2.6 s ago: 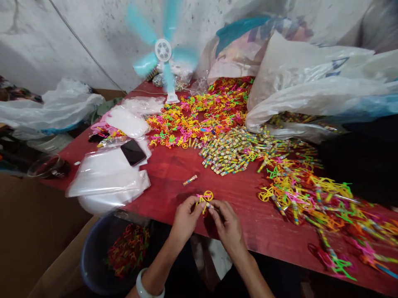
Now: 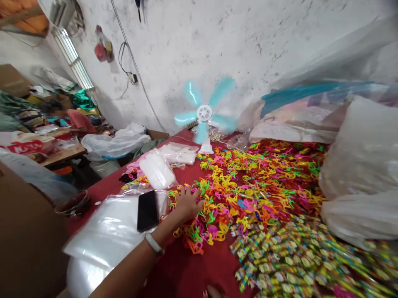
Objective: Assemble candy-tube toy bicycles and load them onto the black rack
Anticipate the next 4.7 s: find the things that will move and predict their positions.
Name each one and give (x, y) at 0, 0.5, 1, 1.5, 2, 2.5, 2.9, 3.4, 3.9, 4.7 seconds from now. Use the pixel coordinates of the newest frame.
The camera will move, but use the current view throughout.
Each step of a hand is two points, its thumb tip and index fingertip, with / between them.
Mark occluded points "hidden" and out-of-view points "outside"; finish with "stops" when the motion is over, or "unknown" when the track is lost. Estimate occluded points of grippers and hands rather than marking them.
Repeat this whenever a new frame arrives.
bunch of colorful toy bicycles: (198, 217) (194, 279) (187, 293) stops
left hand: (203, 201)/(199, 191) (200, 247)/(203, 231) outside outside outside outside outside outside unknown

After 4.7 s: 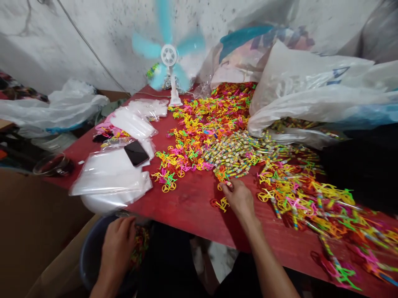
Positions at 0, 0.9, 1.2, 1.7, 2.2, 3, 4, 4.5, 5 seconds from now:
candy tube: (229, 185) (233, 204) (234, 208) (237, 205) (238, 202) (234, 207) (229, 203) (236, 200) (227, 206)
yellow and pink toy bicycle: (221, 204) (224, 198) (225, 199) (225, 197) (224, 201) (227, 197) (231, 195) stops
green and orange toy bicycle: (222, 175) (213, 196) (212, 197) (212, 201) (211, 202) (213, 203) (217, 208) (217, 208) (211, 203)
toy bicycle with yellow wheels: hidden (217, 197) (217, 198) (218, 200) (223, 205) (224, 213) (225, 215) (225, 214) (217, 194)
left hand: (137, 220)/(140, 217) (217, 202)/(207, 179) (215, 204)/(214, 193) (208, 205)/(213, 194) (217, 205)/(213, 199) (214, 203)/(213, 198) (213, 209)/(222, 208) (213, 207)/(217, 209) (208, 195)/(208, 200)
right hand: (223, 183)/(226, 186) (221, 202)/(221, 213) (222, 203)/(221, 211) (224, 196)/(222, 210) (227, 196)/(221, 194) (222, 202)/(223, 207) (220, 204)/(221, 209) (224, 203)/(221, 203) (219, 206)/(217, 202)

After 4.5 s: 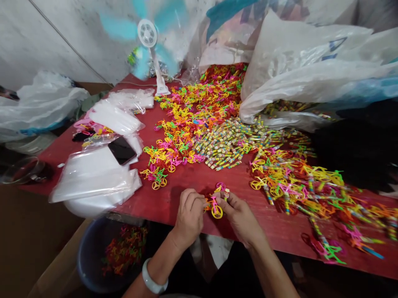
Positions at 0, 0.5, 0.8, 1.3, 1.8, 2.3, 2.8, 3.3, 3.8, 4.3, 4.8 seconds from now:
candy tube: (226, 193) (219, 200) (221, 202) (229, 204) (219, 207) (224, 208) (210, 209) (208, 218) (209, 216) (217, 219) (224, 206)
green and orange toy bicycle: (208, 204) (202, 198) (210, 208) (210, 206) (204, 202) (203, 201) (198, 199) (196, 202) (197, 213) (199, 217) (204, 219)
toy bicycle with yellow wheels: (216, 209) (207, 188) (204, 194) (206, 193) (205, 190) (208, 190) (202, 190) (202, 192) (200, 196) (199, 202) (200, 203)
left hand: (203, 202)/(208, 204) (198, 190)/(199, 195) (203, 196)/(203, 191) (206, 205)/(204, 190) (201, 202)/(203, 192) (203, 202)/(207, 193) (198, 201)/(201, 193) (198, 203)/(202, 195) (199, 203)/(200, 200) (203, 205)/(201, 202) (204, 207)/(201, 203)
right hand: (214, 198)/(212, 198) (210, 201)/(208, 196) (214, 199)/(211, 196) (218, 199)/(215, 197) (212, 203)/(209, 199) (210, 198)/(208, 199) (206, 200)/(201, 197) (210, 208)/(199, 198) (207, 205)/(200, 205) (208, 207)/(205, 209) (207, 206)/(207, 208)

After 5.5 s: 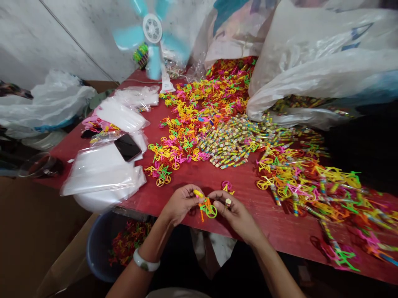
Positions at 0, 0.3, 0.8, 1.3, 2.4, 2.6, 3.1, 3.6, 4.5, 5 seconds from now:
candy tube: (228, 203) (232, 197) (227, 198) (226, 199) (230, 196) (229, 198) (234, 222) (219, 211) (212, 210) (234, 210)
green and orange toy bicycle: (208, 209) (218, 210) (220, 216) (217, 215) (208, 197) (206, 203) (207, 202) (210, 207) (207, 204) (226, 205)
toy bicycle with yellow wheels: (199, 195) (199, 197) (203, 211) (195, 206) hidden hidden hidden hidden hidden hidden
left hand: (207, 200)/(202, 197) (217, 199)/(211, 198) (216, 206)/(214, 213) (211, 205)/(205, 210) (122, 223)/(124, 219) (200, 206)/(200, 196) (213, 203)/(211, 202) (212, 205)/(209, 206) (209, 204)/(207, 206) (226, 202)/(224, 201)
right hand: (213, 202)/(209, 200) (219, 199)/(218, 199) (217, 202)/(213, 200) (216, 202)/(215, 202) (216, 195)/(215, 192) (211, 199)/(211, 196) (218, 216)/(215, 202) (214, 216)/(214, 208) (217, 216)/(210, 211) (239, 215)/(237, 209)

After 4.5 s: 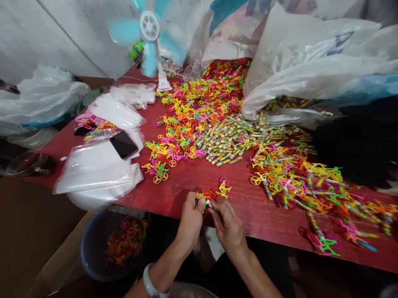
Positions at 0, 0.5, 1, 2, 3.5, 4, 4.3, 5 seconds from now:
candy tube: (209, 204) (229, 204) hidden hidden hidden hidden hidden hidden
yellow and pink toy bicycle: (223, 188) (223, 188) (214, 181) (216, 198) (209, 197) (259, 182) hidden hidden
green and orange toy bicycle: (204, 199) (222, 200) hidden hidden hidden hidden hidden hidden
candy tube: hidden hidden (232, 161) (223, 208) (213, 204) (270, 184) hidden hidden
green toy bicycle with pink trim: (160, 170) (160, 170) (160, 170) (160, 170) (160, 170) (160, 170) (162, 170) (164, 184)
left hand: (206, 199)/(204, 201) (222, 197)/(220, 196) (211, 183)/(213, 182) (212, 189)/(214, 199) (207, 195)/(206, 202) (192, 178)/(192, 175) (165, 175)/(162, 170) (164, 186)/(165, 183)
right hand: (213, 210)/(207, 205) (235, 209)/(232, 203) (232, 163)/(231, 159) (219, 207)/(215, 200) (222, 212)/(210, 202) (265, 187)/(266, 180) (248, 173)/(244, 162) (196, 184)/(194, 180)

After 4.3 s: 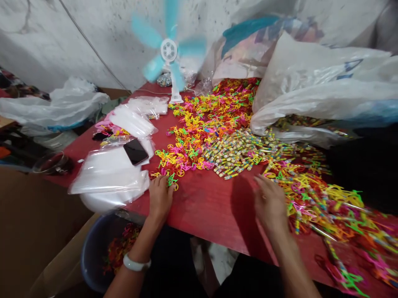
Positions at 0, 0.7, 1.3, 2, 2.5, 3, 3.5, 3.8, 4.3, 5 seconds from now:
green toy bicycle with pink trim: (170, 179) (172, 193) (195, 198) (199, 201) (199, 203) (202, 205) (280, 177) (280, 177) hidden hidden
candy tube: hidden (201, 192) (212, 205) (208, 205) (203, 210) (204, 215) hidden hidden hidden hidden
pink toy bicycle with yellow wheels: hidden hidden (172, 189) (172, 189) (172, 189) (172, 189) (173, 187) (177, 190) (176, 191) (179, 193)
candy tube: hidden hidden hidden hidden hidden hidden hidden hidden (220, 184) (214, 192)
left hand: (172, 184)/(170, 178) (170, 195)/(172, 192) (201, 201)/(201, 206) (201, 201)/(201, 205) (196, 203)/(195, 209) (197, 206)/(196, 213) (173, 189)/(175, 182) (171, 196)/(175, 191) (166, 196)/(170, 187) (172, 199)/(170, 193)
right hand: (257, 189)/(253, 177) (203, 196)/(201, 192) (205, 201)/(203, 208) (209, 207)/(203, 203) (206, 215)/(197, 205) (209, 220)/(200, 209) (279, 194)/(295, 184) (229, 183)/(221, 173) (221, 184)/(217, 183) (214, 194)/(211, 189)

